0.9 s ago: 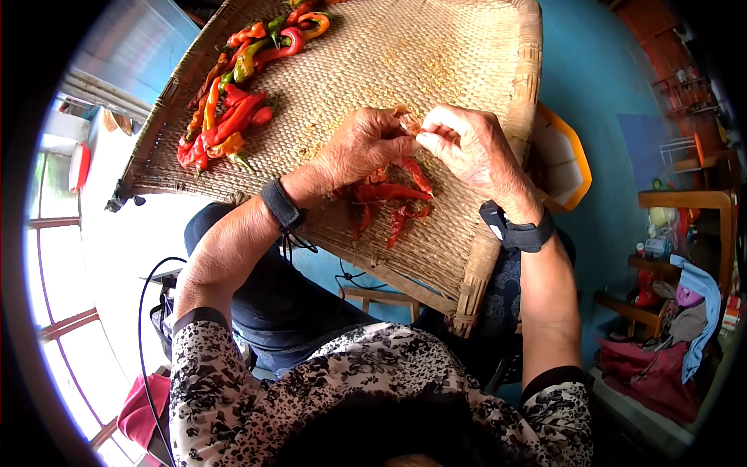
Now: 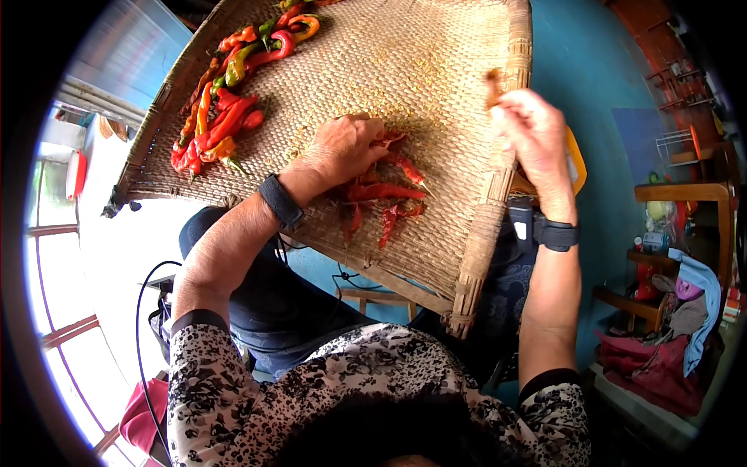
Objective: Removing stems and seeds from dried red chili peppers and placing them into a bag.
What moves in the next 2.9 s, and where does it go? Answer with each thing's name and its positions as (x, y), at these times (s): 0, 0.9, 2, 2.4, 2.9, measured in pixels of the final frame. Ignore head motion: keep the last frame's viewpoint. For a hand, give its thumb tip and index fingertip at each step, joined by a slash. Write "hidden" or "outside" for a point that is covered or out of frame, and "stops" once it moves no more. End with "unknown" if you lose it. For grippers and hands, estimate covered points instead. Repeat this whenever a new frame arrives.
dried red chili pepper: (403, 163) (420, 132) (426, 159) (431, 119) (488, 86)
left hand: (380, 152)/(373, 137) (404, 147)/(409, 139) (360, 136)/(367, 134) (379, 127)/(382, 114) (404, 165)/(405, 146)
right hand: (493, 109)/(494, 110) (421, 148)/(416, 133) (445, 154)/(424, 139) (435, 143)/(437, 137) (484, 108)/(489, 104)

